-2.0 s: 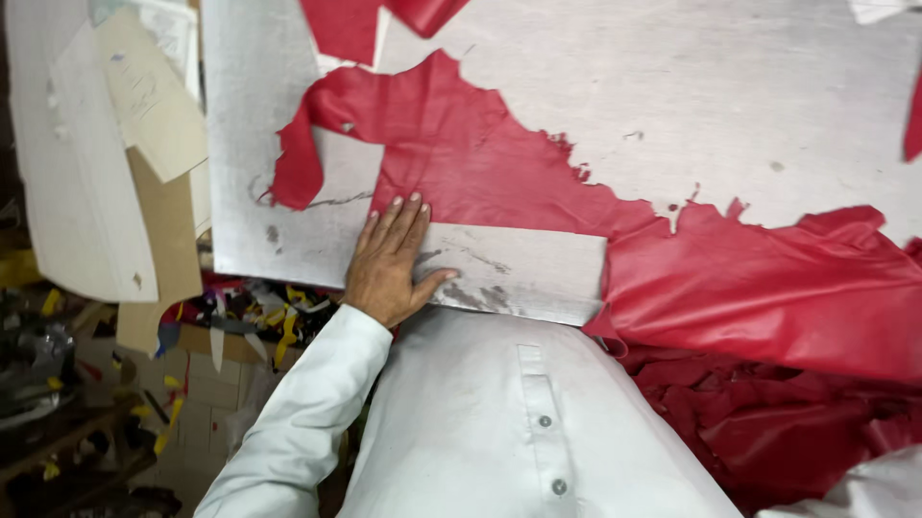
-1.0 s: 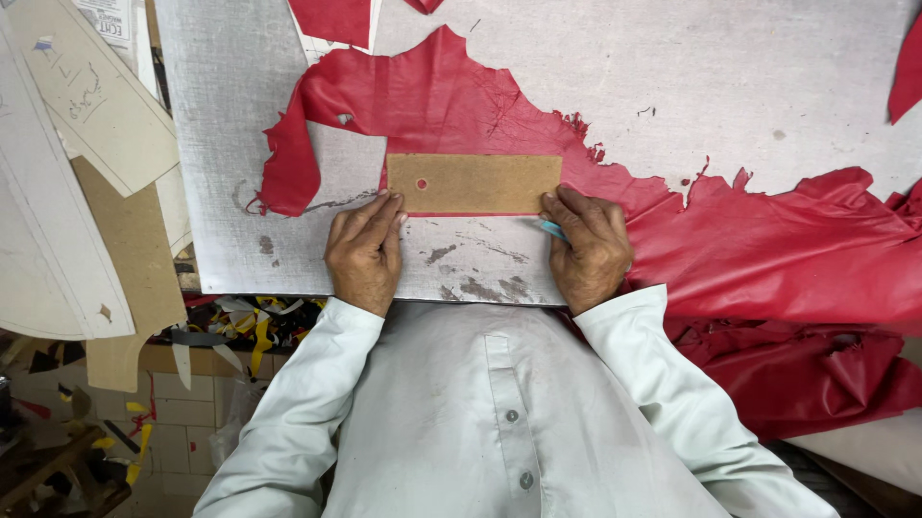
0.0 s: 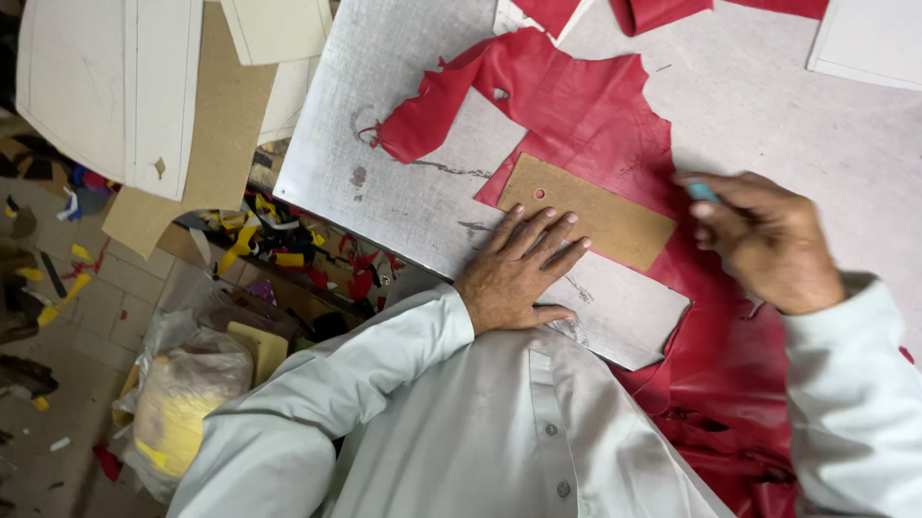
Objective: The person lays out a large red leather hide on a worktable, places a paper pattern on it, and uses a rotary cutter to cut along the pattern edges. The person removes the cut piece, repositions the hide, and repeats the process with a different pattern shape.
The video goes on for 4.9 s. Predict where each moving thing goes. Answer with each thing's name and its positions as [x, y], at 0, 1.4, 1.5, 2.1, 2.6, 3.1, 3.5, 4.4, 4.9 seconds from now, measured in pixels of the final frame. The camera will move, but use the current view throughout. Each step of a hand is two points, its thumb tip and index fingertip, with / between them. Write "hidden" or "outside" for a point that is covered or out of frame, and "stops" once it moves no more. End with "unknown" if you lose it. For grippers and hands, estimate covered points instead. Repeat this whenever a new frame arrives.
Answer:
brown rectangular cardboard template: [586, 211] [551, 212] [549, 210] [532, 209] [674, 296] hidden hidden outside outside
blue cutting knife: [702, 191] [738, 278] [675, 276] [627, 324] [641, 269] [656, 211] [668, 163] [826, 473] outside
large red leather hide: [735, 338] [735, 338] [735, 338] [735, 338] [735, 338] [735, 338] [735, 338] [801, 397] [772, 396]
rectangular red leather cutout: hidden hidden hidden [605, 228] [798, 332] hidden hidden hidden hidden
left hand: [572, 320]/[585, 240] [614, 275]/[618, 235] [621, 261]/[640, 229] [608, 246]/[629, 213] [785, 315]/[788, 288] [591, 163]/[593, 122] [499, 76]/[480, 55] [698, 319]/[701, 295] [662, 308]/[650, 301]
right hand: [702, 216]/[681, 185] [733, 295]/[743, 274] [680, 282]/[700, 263] [628, 323]/[634, 298] [762, 353]/[776, 333] [907, 354]/outside [656, 196]/[687, 140] [798, 480]/[826, 464] outside

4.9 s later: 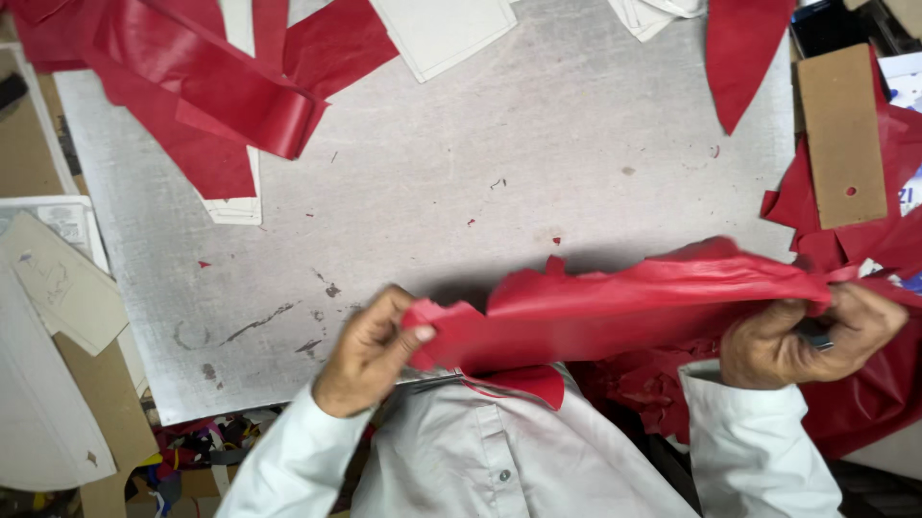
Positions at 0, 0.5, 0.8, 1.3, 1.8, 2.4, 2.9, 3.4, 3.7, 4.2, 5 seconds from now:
blue cutting knife: [818, 341] [714, 175] [668, 100] [685, 129] [652, 123] [720, 161] stops
large red leather hide: [619, 305] [532, 205] [550, 198] [510, 235] [494, 246] [533, 193] [537, 235] [407, 164] [433, 173] [441, 173] [443, 194]
left hand: [429, 317]/[424, 317] [439, 242]/[349, 200] [479, 278]/[446, 262] [342, 338]/[318, 312] [373, 332]/[316, 294] [397, 96]/[348, 28] [393, 162]/[401, 137] [182, 179]/[89, 136] [321, 288]/[286, 267] [347, 285]/[314, 268] [345, 322]/[327, 296]

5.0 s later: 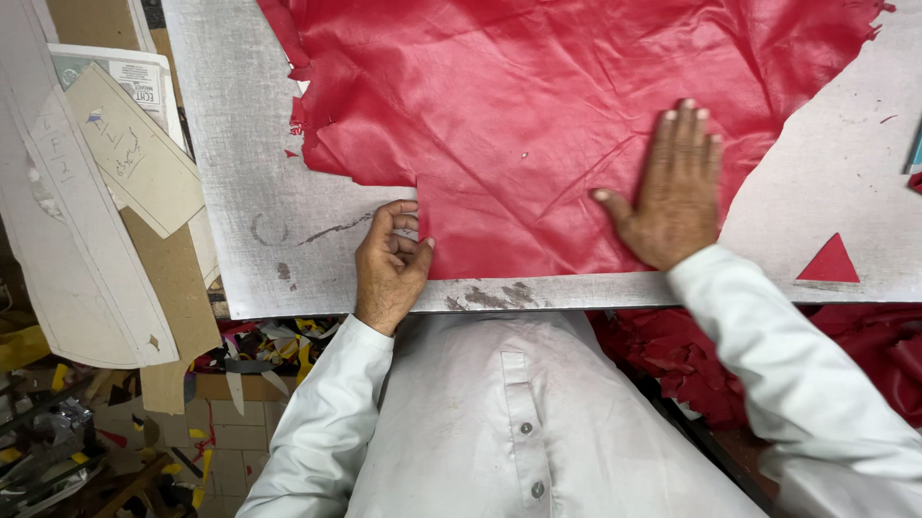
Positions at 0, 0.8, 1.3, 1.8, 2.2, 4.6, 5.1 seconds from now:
large red leather hide: [555, 115] [553, 118] [585, 55] [648, 72] [648, 72] [534, 80] [542, 131]
stack of red leather pieces and paper pattern: outside outside outside outside outside [167, 75] [167, 75]
left hand: [432, 241]/[418, 210] [320, 150]/[254, 125] [423, 114]/[418, 113] [353, 5]/outside outside [475, 75]/[470, 64] outside
right hand: [585, 187]/[662, 105] [652, 213]/[739, 163] [504, 206]/[535, 114] [531, 191]/[545, 130] [534, 178]/[539, 129] unknown

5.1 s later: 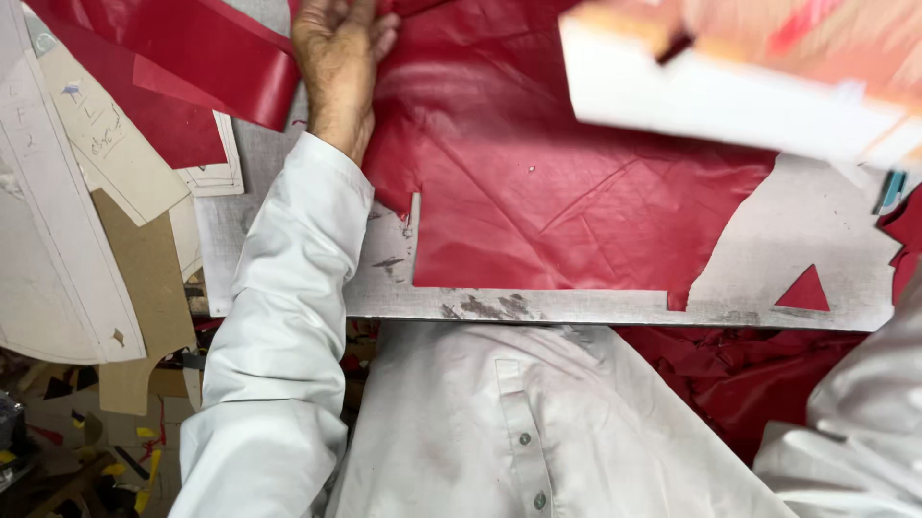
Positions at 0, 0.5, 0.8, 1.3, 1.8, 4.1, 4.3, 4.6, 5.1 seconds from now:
large red leather hide: [562, 151] [619, 155] stops
colorful printed cardboard pattern: [756, 72] [597, 229] [637, 191] outside [572, 187] hidden [305, 54] stops
white tapered paper pattern: hidden hidden hidden hidden hidden hidden [158, 136] [452, 201] [580, 233]
large red leather panel: outside outside outside outside outside hidden [410, 89] stops
left hand: outside [461, 312]/[465, 234] [462, 292]/[446, 225] [462, 284]/[447, 226] [463, 265]/[451, 226] unknown
right hand: [829, 104]/[836, 76] [690, 221]/[685, 207] [746, 193]/[749, 178] outside [660, 191]/[658, 179] [747, 201]/[755, 194] [739, 202]/[745, 195] [736, 257]/[693, 196] [650, 298]/[665, 255]

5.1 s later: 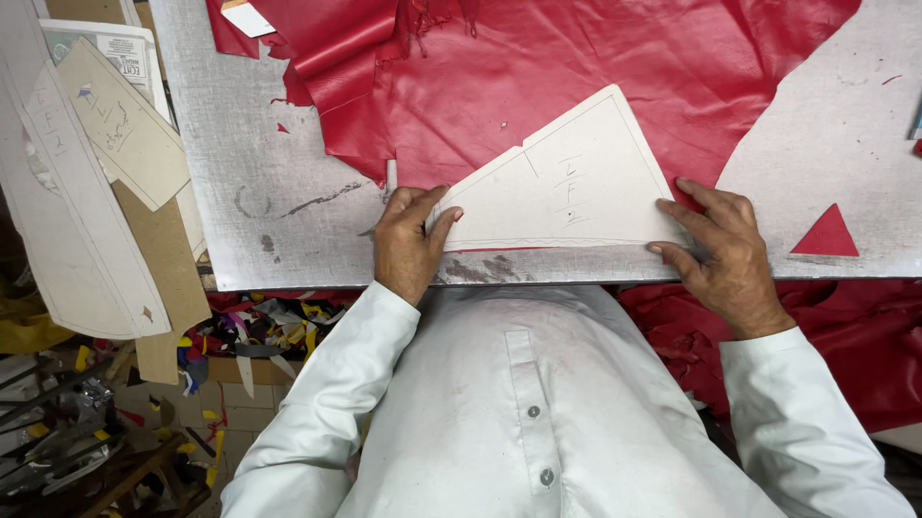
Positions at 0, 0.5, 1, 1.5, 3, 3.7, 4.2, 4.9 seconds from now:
left hand: [459, 214]/[442, 184] [444, 258]/[421, 215] [436, 260]/[414, 216] [435, 258]/[412, 214] [429, 257]/[382, 197] [435, 253]/[424, 217] [437, 253]/[430, 217] [451, 234]/[425, 219]
right hand: [648, 251]/[660, 202] [663, 251]/[723, 188] [676, 247]/[719, 191] [662, 245]/[709, 197] [684, 240]/[706, 215] [675, 239]/[693, 209] [682, 238]/[684, 216] outside

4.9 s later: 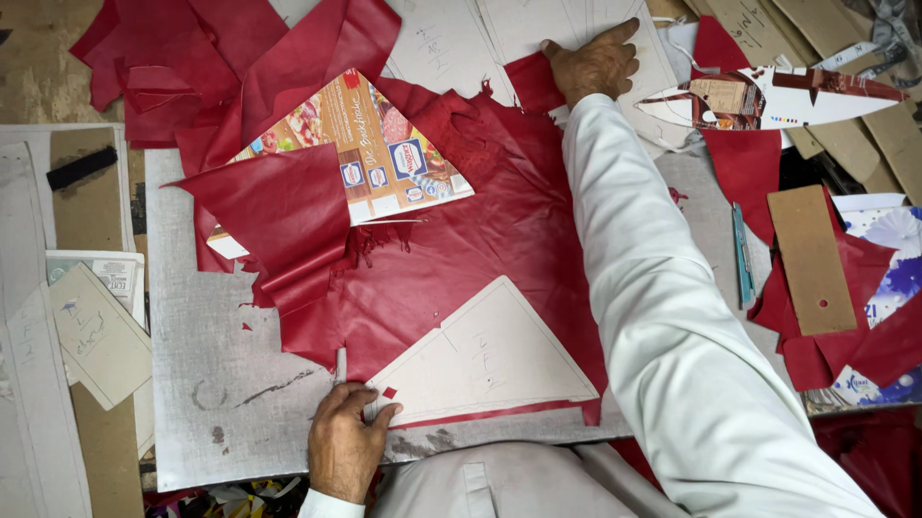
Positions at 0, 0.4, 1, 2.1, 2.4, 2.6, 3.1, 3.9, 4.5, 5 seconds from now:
blue cutting knife: [742, 256] [742, 256] [742, 256] [742, 256] [742, 256] [742, 256] [742, 256] [742, 256] [735, 249] [757, 283]
white paper pattern sheet: [605, 43] [555, 25] hidden [655, 41] hidden hidden hidden hidden hidden hidden
left hand: [397, 407]/[373, 394] [397, 415]/[374, 403] [398, 424]/[374, 412] [397, 415]/[373, 402] [397, 413]/[376, 400] [395, 418]/[374, 403] [391, 437]/[375, 401] [391, 433]/[372, 395] [534, 396]/[512, 322] [551, 408]/[507, 292]
right hand: [536, 39]/[659, 1] [561, 10]/outside unknown

